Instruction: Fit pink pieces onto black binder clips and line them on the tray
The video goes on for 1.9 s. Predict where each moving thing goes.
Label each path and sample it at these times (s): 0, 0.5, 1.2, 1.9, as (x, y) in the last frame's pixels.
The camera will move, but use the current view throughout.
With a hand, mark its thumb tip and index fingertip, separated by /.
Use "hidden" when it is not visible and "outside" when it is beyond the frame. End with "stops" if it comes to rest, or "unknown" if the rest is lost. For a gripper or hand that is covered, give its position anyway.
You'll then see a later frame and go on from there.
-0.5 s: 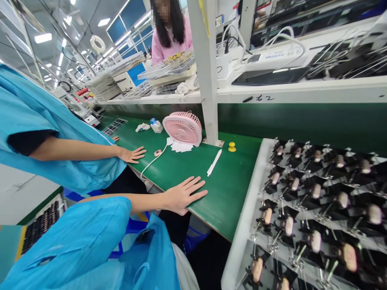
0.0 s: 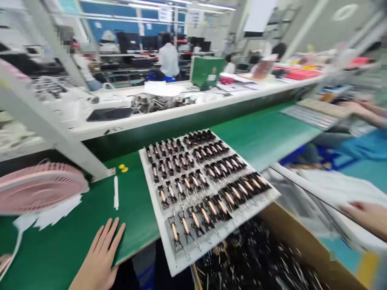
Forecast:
empty white foam tray with black underside: hidden outside (277, 218) (182, 186)
left hand: (117, 256)/(123, 227) (115, 253)/(120, 229) (105, 260)/(110, 241) (99, 266)/(117, 236)

